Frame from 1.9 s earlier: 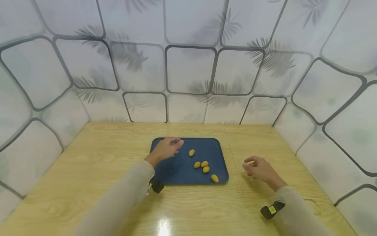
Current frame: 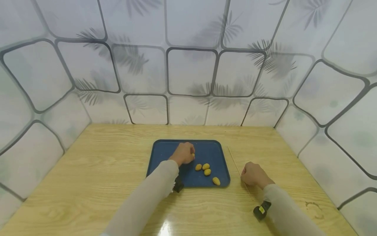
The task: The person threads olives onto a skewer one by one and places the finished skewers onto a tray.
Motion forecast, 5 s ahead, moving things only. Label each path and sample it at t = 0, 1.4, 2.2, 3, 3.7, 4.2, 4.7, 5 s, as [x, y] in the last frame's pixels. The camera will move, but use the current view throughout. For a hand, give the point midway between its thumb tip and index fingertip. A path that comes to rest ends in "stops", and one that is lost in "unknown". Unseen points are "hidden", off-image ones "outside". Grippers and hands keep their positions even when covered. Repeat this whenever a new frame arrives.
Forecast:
thin wooden skewer: [237, 169] [230, 156] [221, 148] [208, 150] [199, 147] stops
yellow-green olive: [193, 155] [182, 149] [174, 139] [171, 132] stops
left hand: [194, 155] [184, 148] [176, 137] [171, 129] stops
right hand: [246, 178] [240, 167] [234, 160] [224, 163] [218, 160] stops

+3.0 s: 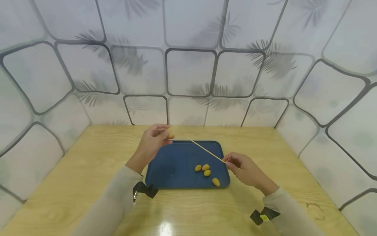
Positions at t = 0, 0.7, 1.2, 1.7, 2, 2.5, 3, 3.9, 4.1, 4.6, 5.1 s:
thin wooden skewer: [207, 151] [198, 148] [196, 148] [197, 148] [197, 148] [197, 148] [198, 148] [197, 150] [198, 149] stops
right hand: [224, 163] [218, 161] stops

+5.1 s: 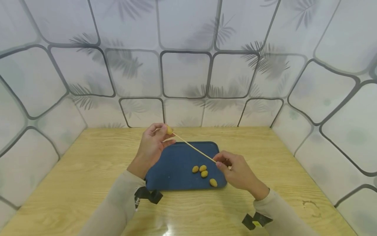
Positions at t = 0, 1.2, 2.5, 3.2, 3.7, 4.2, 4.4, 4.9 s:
thin wooden skewer: [196, 149] [193, 150] [190, 151] [189, 145] [193, 145] stops
right hand: [215, 163] [212, 164] [207, 164] [206, 160] [209, 159] stops

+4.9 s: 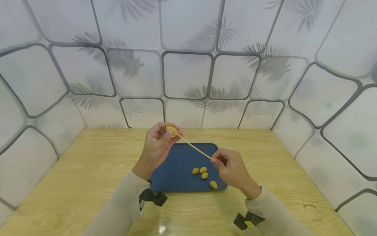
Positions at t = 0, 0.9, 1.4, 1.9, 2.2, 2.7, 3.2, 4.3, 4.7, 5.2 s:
thin wooden skewer: [194, 147] [191, 144] [191, 142] [188, 138] [185, 135] [181, 131] [178, 132] [178, 134] [178, 130] [178, 130]
yellow-green olive: [171, 130] [178, 133] [180, 134] [181, 135] [181, 135] [182, 134] [179, 134] [180, 137] [177, 132] [173, 130]
left hand: [173, 129] [178, 133] [180, 132] [182, 133] [182, 133] [183, 132] [181, 134] [183, 137] [179, 131] [173, 129]
right hand: [211, 161] [208, 161] [207, 159] [205, 156] [203, 153] [202, 149] [202, 147] [201, 149] [203, 147] [209, 148]

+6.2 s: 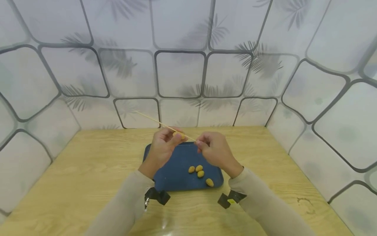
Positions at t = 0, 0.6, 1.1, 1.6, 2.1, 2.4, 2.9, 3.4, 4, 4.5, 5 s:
thin wooden skewer: [167, 127] [164, 126] [165, 127] [162, 126] [161, 127] [162, 128] [160, 127] [162, 126] [171, 123] [191, 125] [206, 129]
yellow-green olive: [178, 135] [176, 134] [176, 135] [175, 135] [180, 139] [182, 140] [184, 140] [184, 140] [192, 138] [209, 141] [222, 145]
left hand: [181, 134] [177, 132] [178, 133] [179, 133] [184, 137] [187, 139] [188, 139] [187, 140] [190, 135] [189, 138] [191, 152]
right hand: [196, 144] [199, 142] [200, 142] [198, 142] [197, 144] [196, 145] [195, 144] [194, 143] [201, 141] [218, 143] [229, 149]

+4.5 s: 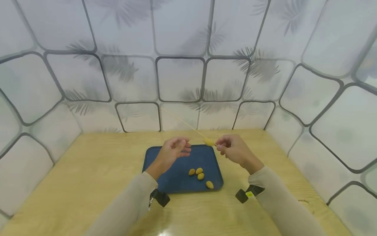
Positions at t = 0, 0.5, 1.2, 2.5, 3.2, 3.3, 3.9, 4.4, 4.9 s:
thin wooden skewer: [191, 127] [205, 131] [210, 139] [213, 142] [210, 139] [210, 138] [207, 141] [205, 142] [204, 142]
yellow-green olive: [209, 143] [222, 147] [226, 155] [226, 155] [225, 154] [225, 154] [224, 156] stops
yellow-green olive: [192, 172] [192, 172] [192, 172] [189, 165] [182, 151] [181, 147] [175, 138] [171, 134] [167, 131]
left hand: [189, 140] [191, 155] [195, 170] [191, 164] [185, 151] [184, 147] [175, 135] [173, 135] [167, 129]
right hand: [217, 145] [228, 151] [233, 159] [232, 159] [232, 158] stops

